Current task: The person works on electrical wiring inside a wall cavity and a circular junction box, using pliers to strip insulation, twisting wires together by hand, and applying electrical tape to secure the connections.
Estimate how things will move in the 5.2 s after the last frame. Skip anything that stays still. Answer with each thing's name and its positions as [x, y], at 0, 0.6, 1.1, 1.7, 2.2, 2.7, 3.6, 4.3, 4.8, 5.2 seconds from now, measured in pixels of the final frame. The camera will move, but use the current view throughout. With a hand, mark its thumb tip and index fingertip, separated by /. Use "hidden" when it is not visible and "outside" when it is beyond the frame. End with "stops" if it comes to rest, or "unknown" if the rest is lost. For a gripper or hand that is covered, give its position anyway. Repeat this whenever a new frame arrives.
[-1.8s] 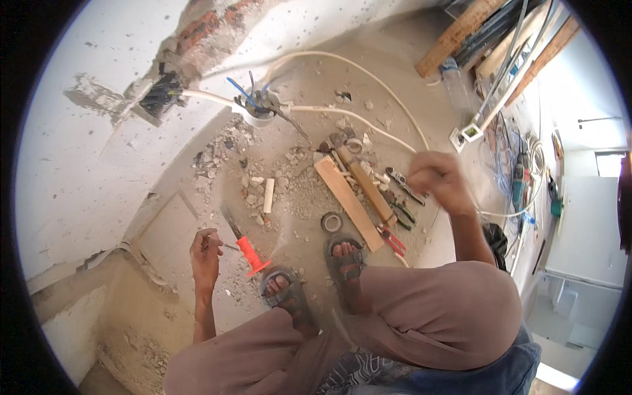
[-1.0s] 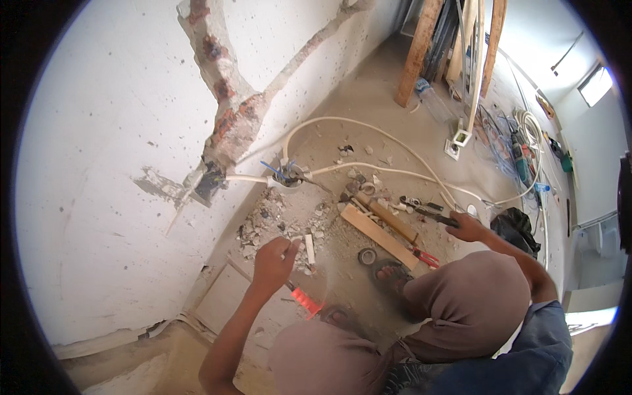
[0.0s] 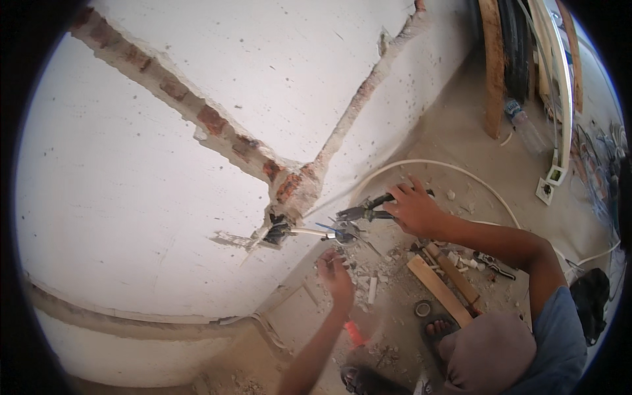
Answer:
black and green pliers: [367, 210] [377, 215] [397, 217] [404, 219] [401, 210] [408, 203] [372, 204] [366, 204] stops
round junction box with blue and black wires: [344, 232] [344, 232] [345, 230] [344, 218] [348, 212] [347, 213] [347, 215] [349, 215] [349, 218] [349, 221]
left hand: [337, 256]/[334, 249] [323, 256]/[314, 249] [344, 230]/[341, 227] [351, 215]/[350, 209] [353, 208]/[355, 207] [352, 206]/[356, 204] [352, 206]/[358, 206] [357, 206]/[358, 207] [372, 202]/[357, 215] [373, 205]/[357, 218]
right hand: [398, 216]/[389, 206] [407, 226]/[398, 213] [411, 233]/[414, 226] [420, 232]/[416, 237] [414, 226]/[416, 223] [428, 218]/[418, 217] [391, 212]/[393, 203] [383, 213]/[387, 205] [379, 210]/[384, 201] [375, 214]/[385, 210]

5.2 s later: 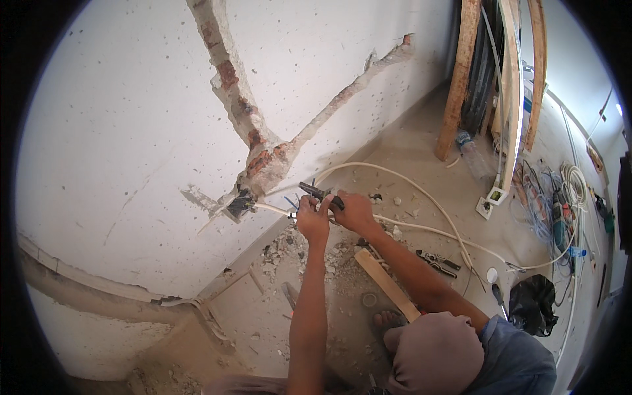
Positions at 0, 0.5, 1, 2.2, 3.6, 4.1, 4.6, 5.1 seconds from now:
black and green pliers: [322, 196] [367, 159] [352, 191] [314, 194] stops
left hand: [332, 194]/[315, 205] [323, 204]/[314, 210] [295, 234]/[295, 231] [301, 202]/[294, 204] [306, 207]/[302, 206] [302, 212]/[302, 211] [317, 211]/[319, 212] [310, 197]/[304, 194]
right hand: [332, 204]/[341, 202] [358, 169]/[364, 176] [359, 206]/[361, 203] [341, 208]/[334, 195] [333, 200]/[324, 189] [334, 200]/[327, 188] [331, 197]/[328, 185] [338, 194]/[331, 182]

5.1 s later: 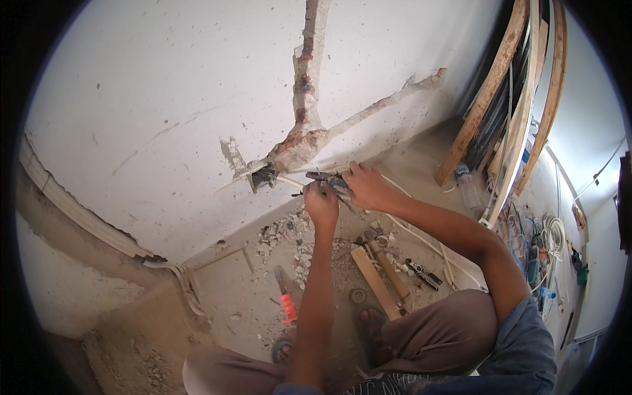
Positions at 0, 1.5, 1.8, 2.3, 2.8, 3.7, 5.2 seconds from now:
black and green pliers: [332, 180] [328, 187] [330, 187] [351, 153] [381, 194] [347, 191] [338, 187]
round junction box with blue and black wires: [322, 188] [319, 193] [320, 194] [311, 197] [321, 199] [320, 196] [324, 195]
left hand: [326, 186]/[320, 182] [338, 187]/[320, 195] [338, 188]/[319, 195] [327, 186]/[318, 189] [324, 208]/[322, 202] [324, 191]/[321, 192] [345, 188]/[328, 196]
right hand: [353, 189]/[349, 177] [344, 193]/[348, 187] [344, 194]/[351, 192] [353, 164]/[360, 174] [382, 205]/[380, 210] [362, 205]/[357, 191] [348, 195]/[353, 190]

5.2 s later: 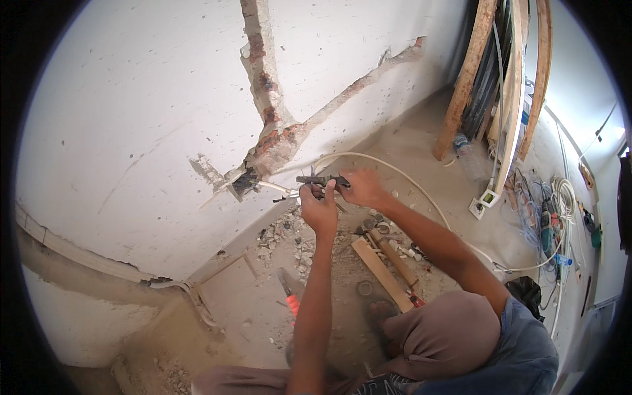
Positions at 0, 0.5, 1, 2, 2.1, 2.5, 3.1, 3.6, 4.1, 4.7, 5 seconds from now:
black and green pliers: [325, 181] [322, 184] [414, 183] [406, 208] [408, 208] [414, 209] stops
round junction box with blue and black wires: [313, 191] [313, 193] [315, 192] [308, 196] [304, 198] [304, 198] [304, 198] [304, 198] [305, 197] [306, 200] [306, 202]
left hand: [334, 180]/[319, 191] [328, 185]/[316, 196] [265, 201]/[262, 194] [306, 197]/[295, 191] [301, 198]/[295, 190] [282, 197]/[281, 191] [292, 197]/[283, 187] [287, 198]/[283, 192] [308, 193]/[299, 193] [310, 204]/[306, 200] [311, 206]/[308, 203]
right hand: [340, 186]/[344, 180] [336, 184]/[343, 185] [416, 194]/[420, 193] [412, 211]/[413, 203] [385, 199]/[381, 190] [329, 179]/[309, 167] [321, 178]/[295, 171] [326, 173]/[308, 166] [316, 170]/[310, 167] [320, 176]/[319, 173] [322, 184]/[319, 182]

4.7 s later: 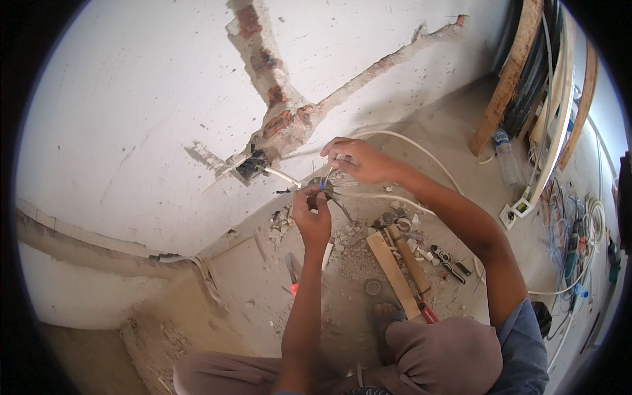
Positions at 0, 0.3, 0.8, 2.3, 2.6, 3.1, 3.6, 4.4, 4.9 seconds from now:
left hand: [321, 194]/[318, 189] [322, 196]/[319, 193] [325, 192]/[321, 192] [330, 189]/[328, 187] [331, 188]/[330, 184] [331, 188]/[329, 183] [330, 188]/[330, 185] [329, 187]/[328, 184] [325, 188]/[322, 186]
right hand: [333, 165]/[333, 162] [334, 174]/[331, 172] [341, 178]/[330, 174] [341, 171]/[330, 164] [350, 163]/[332, 168] [353, 172]/[339, 172] [343, 181]/[345, 178] [331, 170]/[345, 176] [331, 166]/[321, 166]

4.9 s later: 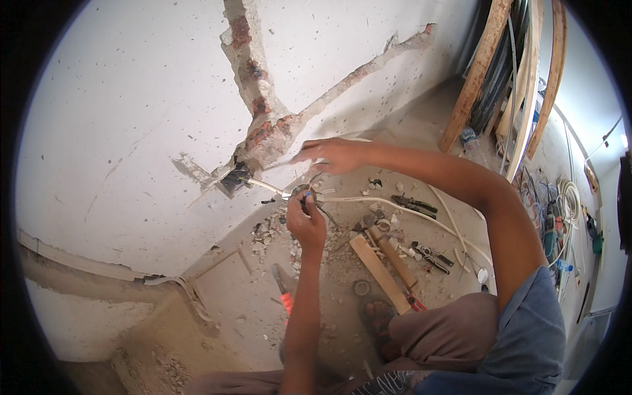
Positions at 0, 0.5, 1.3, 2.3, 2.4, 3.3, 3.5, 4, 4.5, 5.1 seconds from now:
left hand: [309, 195]/[306, 192] [304, 195]/[300, 193] [304, 190]/[299, 190] [293, 196]/[279, 194] [297, 194]/[287, 188] [294, 187]/[295, 185] [296, 190]/[293, 184] [306, 185]/[297, 179] stops
right hand: [314, 172]/[303, 173] [316, 184]/[314, 183] [323, 178]/[314, 177] [311, 171]/[308, 170] [311, 175]/[307, 172] [301, 182]/[304, 179] [299, 184]/[302, 181] [309, 180]/[304, 181] [310, 180]/[305, 179] [318, 186]/[305, 173]

